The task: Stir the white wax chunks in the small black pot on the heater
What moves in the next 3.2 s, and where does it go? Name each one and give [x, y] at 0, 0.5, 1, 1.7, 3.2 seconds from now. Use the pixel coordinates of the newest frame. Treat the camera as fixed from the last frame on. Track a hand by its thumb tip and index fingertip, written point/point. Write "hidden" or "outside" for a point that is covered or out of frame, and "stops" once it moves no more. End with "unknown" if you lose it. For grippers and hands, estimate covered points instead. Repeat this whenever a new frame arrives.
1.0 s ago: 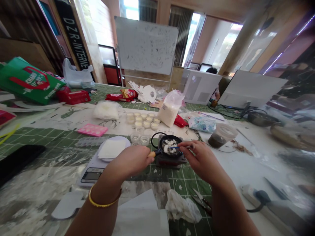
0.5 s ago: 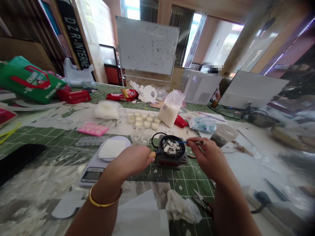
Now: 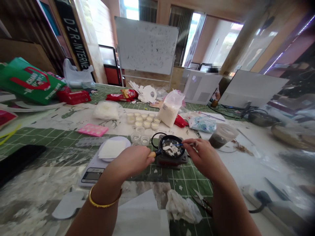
right hand: [186, 144]/[183, 144] [190, 146]/[188, 149] [192, 144]/[189, 146] [190, 143]/[187, 143] [190, 143]/[187, 143]

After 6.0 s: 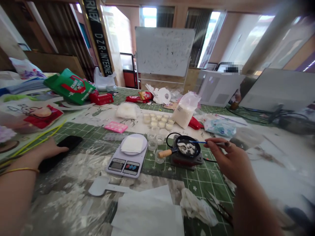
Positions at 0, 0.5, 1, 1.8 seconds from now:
blue stirring stick: [206, 143] [209, 149] [213, 151] [209, 164]
black smartphone: hidden hidden [85, 146] [135, 172]
right hand: [209, 143]/[207, 142] [213, 148]/[210, 147] [215, 151]/[214, 150] [214, 170]/[210, 164]

